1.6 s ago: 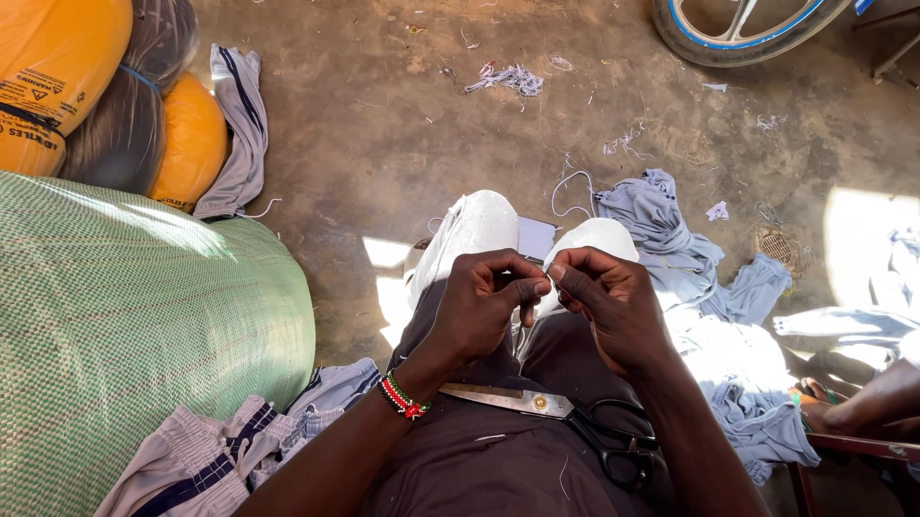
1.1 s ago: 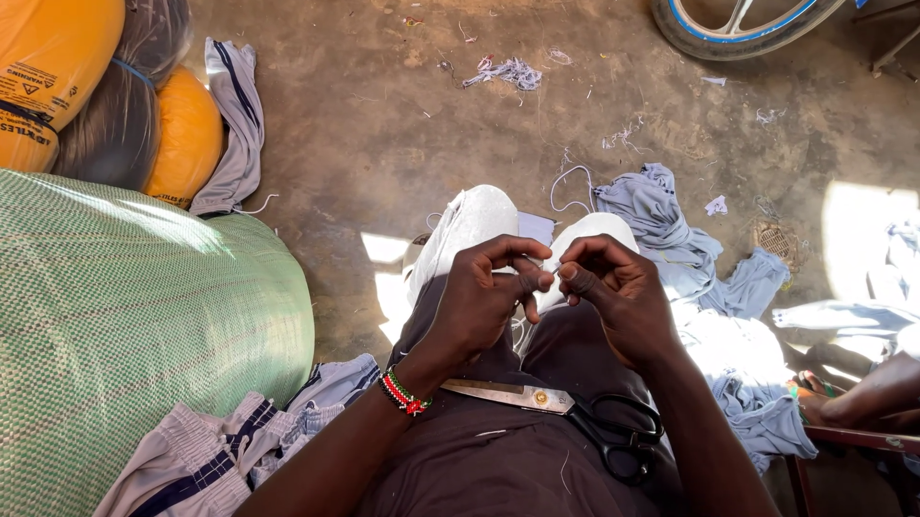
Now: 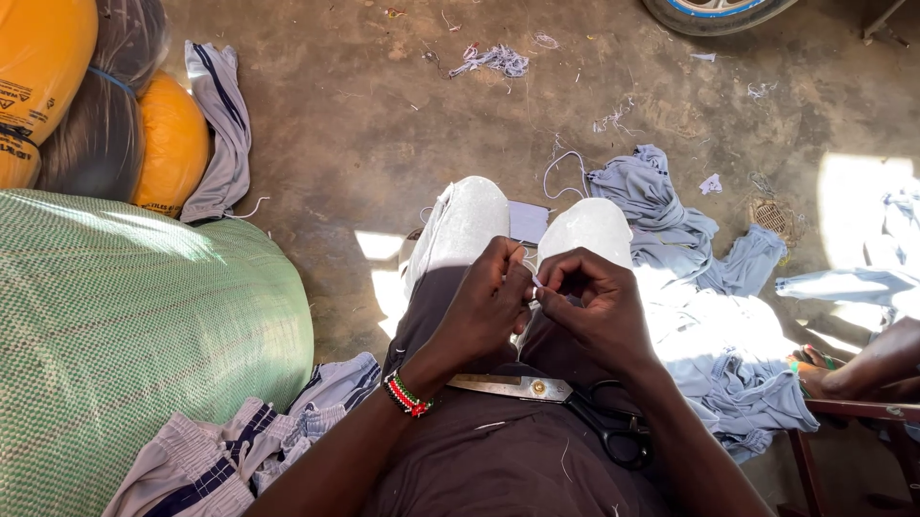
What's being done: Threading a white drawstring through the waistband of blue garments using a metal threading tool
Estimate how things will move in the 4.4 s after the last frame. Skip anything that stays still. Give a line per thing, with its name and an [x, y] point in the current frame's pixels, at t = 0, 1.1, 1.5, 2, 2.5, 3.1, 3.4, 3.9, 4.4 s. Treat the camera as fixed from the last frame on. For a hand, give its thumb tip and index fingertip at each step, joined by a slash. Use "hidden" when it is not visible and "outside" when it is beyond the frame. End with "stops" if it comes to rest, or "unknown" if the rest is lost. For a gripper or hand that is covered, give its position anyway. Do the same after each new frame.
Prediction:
light blue shorts with navy stripes: [198, 467] [198, 467] outside outside [457, 77] [571, 202] [571, 170] [568, 220] [534, 255]
thin metal threading tool: [519, 254] [466, 233] [448, 226] [461, 227] [660, 69] [652, 41] [681, 35] [720, 99] [588, 214]
white drawstring: [535, 292] [509, 292] [501, 292] [505, 304] [563, 276] [514, 307] [513, 300] [516, 314] [611, 281]
left hand: [527, 263]/[531, 268] [462, 299]/[466, 290] outside/[166, 482] [86, 433]/[56, 478] outside [594, 167]/[539, 122] [511, 147]/[495, 122] [510, 221]/[488, 214] [517, 246]/[548, 210]
right hand: [535, 286]/[551, 286] [478, 285]/[458, 279] [495, 216]/[504, 235] [506, 222]/[517, 263] [669, 147]/[671, 173] [615, 129]/[640, 130] [649, 118]/[675, 121] [686, 162]/[724, 188] [637, 211]/[659, 273]

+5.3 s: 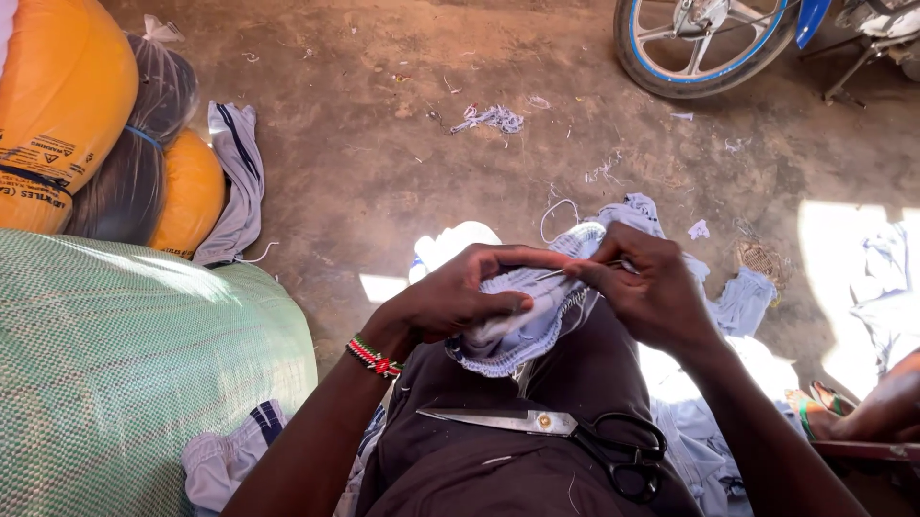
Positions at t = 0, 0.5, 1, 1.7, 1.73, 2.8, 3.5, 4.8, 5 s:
light blue shorts with navy stripes: [525, 316] [544, 300] [588, 264] [589, 288] [585, 290] [571, 302] [579, 293] [576, 317] [586, 330]
white drawstring: [578, 304] [618, 334] [589, 292] [573, 298] [570, 301] [595, 320] [574, 323] [608, 337] [613, 339]
left hand: [536, 304]/[563, 259] [528, 277]/[525, 258] [480, 249]/[476, 231] [576, 250]/[571, 245] [582, 251]/[576, 243] [542, 245]/[521, 287] [574, 256]/[573, 243] [575, 287]/[562, 297] [591, 299]/[564, 317]
right hand: [572, 258]/[590, 263] [559, 256]/[552, 247] [644, 213]/[658, 247] [592, 241]/[591, 229] [574, 246]/[572, 218] [640, 272]/[629, 293] [580, 247]/[589, 229] [631, 235]/[570, 254] [640, 270]/[604, 300]

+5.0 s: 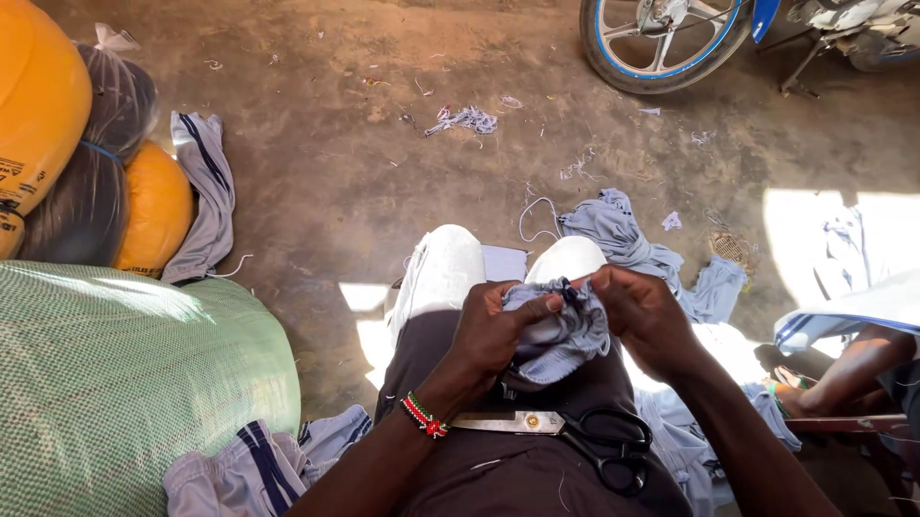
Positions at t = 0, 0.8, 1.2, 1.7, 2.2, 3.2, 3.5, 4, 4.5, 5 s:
light blue shorts with navy stripes: [561, 330] [534, 294] [558, 287] [571, 297] [555, 304] [561, 316] [555, 341] [562, 299] [562, 281] [558, 298]
white drawstring: [586, 337] hidden hidden [584, 375] hidden hidden hidden hidden [537, 327] [507, 358]
left hand: [564, 299]/[539, 318] [485, 275]/[478, 293] [537, 262]/[530, 318] [550, 239]/[550, 237] [518, 266]/[523, 259] [569, 285]/[545, 308] [552, 288]/[529, 313] [544, 294]/[521, 348] [544, 234]/[546, 235] [518, 280]/[524, 271]
right hand: [610, 268]/[577, 299] [625, 263]/[632, 261] [644, 238]/[650, 222] [584, 223]/[588, 214] [583, 251]/[580, 245] [606, 246]/[561, 273] [593, 283]/[603, 308] [634, 243]/[633, 244] [588, 238]/[589, 229] [593, 258]/[587, 258]

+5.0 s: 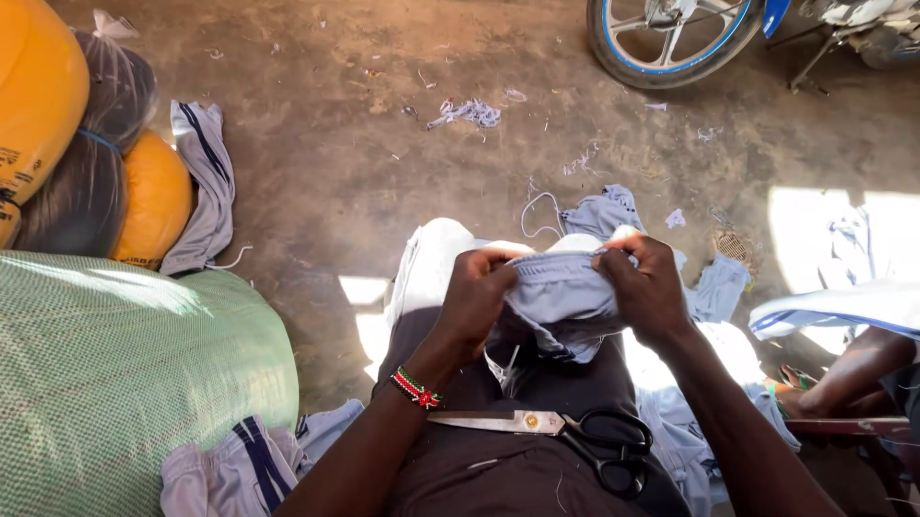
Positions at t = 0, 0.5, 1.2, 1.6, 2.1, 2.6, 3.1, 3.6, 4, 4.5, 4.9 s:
light blue shorts with navy stripes: [563, 299] [568, 315] [546, 289] [572, 273] [572, 322] [464, 316] [570, 330] [590, 321] [559, 329] [528, 301] [606, 339]
white drawstring: [510, 359] hidden hidden hidden [662, 264] [634, 290] [455, 325] [509, 372] [505, 359] [501, 346] [498, 337]
left hand: [523, 280]/[529, 271] [526, 301]/[540, 285] [516, 242]/[529, 278] [573, 290]/[553, 282] [554, 355]/[516, 387] [398, 247]/[373, 285] [565, 337]/[562, 310] [547, 298]/[542, 289] [516, 305]/[516, 261] [435, 227]/[405, 213] [459, 238]/[439, 196]
right hand: [600, 259]/[594, 259] [587, 273]/[592, 280] [576, 259]/[556, 265] [630, 242]/[586, 248] [710, 217]/[720, 223] [878, 262]/[887, 289] [590, 305]/[624, 283] [628, 281]/[679, 263] [594, 300]/[602, 281] [581, 328]/[595, 339] [803, 435]/[773, 414]

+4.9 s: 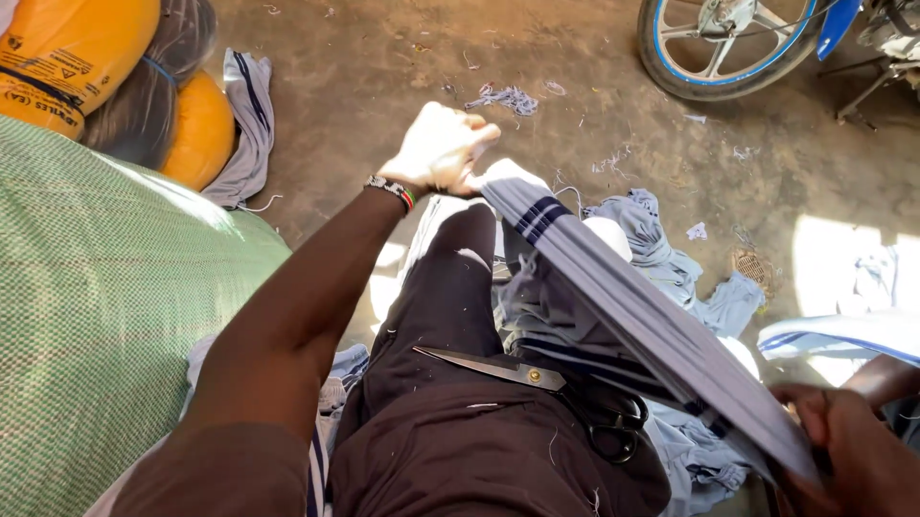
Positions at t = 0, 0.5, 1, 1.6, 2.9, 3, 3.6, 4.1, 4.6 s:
light blue shorts with navy stripes: [618, 302] [634, 276] [586, 259] [578, 237] [603, 230] stops
thin metal threading tool: hidden hidden [627, 195] [622, 190] [682, 207] [687, 209] hidden hidden hidden
white drawstring: [515, 287] [563, 303] [532, 269] [521, 255] [530, 257] [521, 258] [527, 244] [531, 252] [541, 224]
left hand: [493, 185]/[479, 144] [584, 201]/[588, 224] [578, 212]/[564, 229] [539, 212]/[533, 222] [537, 219]/[531, 232] [530, 222]/[522, 238] [537, 218]/[532, 222] [544, 222]/[548, 226] [556, 193]/[559, 190]
right hand: [798, 418]/[771, 397] [770, 287]/[806, 269] [583, 230]/[595, 220] [570, 219]/[585, 221] [621, 226]/[636, 234] [641, 224]/[650, 233] [620, 236]/[639, 229] [557, 223]/[597, 230] [566, 233]/[594, 237]

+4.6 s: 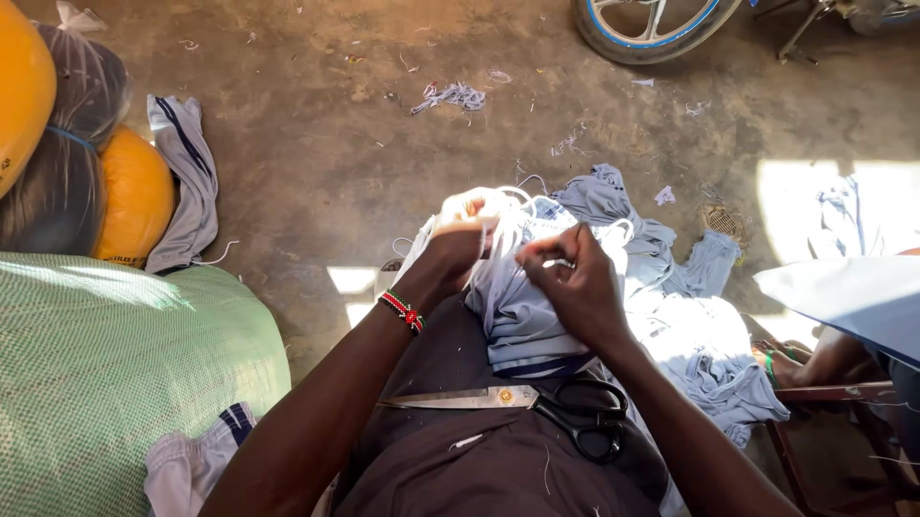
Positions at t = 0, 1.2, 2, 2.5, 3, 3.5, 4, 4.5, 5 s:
light blue shorts with navy stripes: [532, 302] [532, 302] [532, 302] [532, 302] [532, 302] [532, 302] [532, 302] [543, 287] [563, 294]
thin metal threading tool: hidden hidden hidden hidden [596, 179] [662, 198] [641, 201] [627, 203] [630, 194]
white drawstring: [496, 251] [491, 283] [488, 288] [491, 294] [487, 300] [468, 318] [456, 320] [482, 334] [482, 334]
left hand: [507, 212]/[509, 210] [482, 196]/[491, 187] [494, 195]/[504, 184] [495, 185]/[501, 179] [516, 207]/[519, 188] [476, 195]/[455, 204] [389, 179]/[386, 206] [454, 216]/[453, 189] [524, 264]/[510, 257]
right hand: [521, 260]/[551, 258] [538, 308]/[566, 290] [504, 347]/[540, 315] [491, 312]/[528, 284] [538, 227]/[561, 216] [600, 231]/[632, 224] [516, 359]/[514, 341] [584, 245]/[599, 228] [577, 234]/[600, 219]

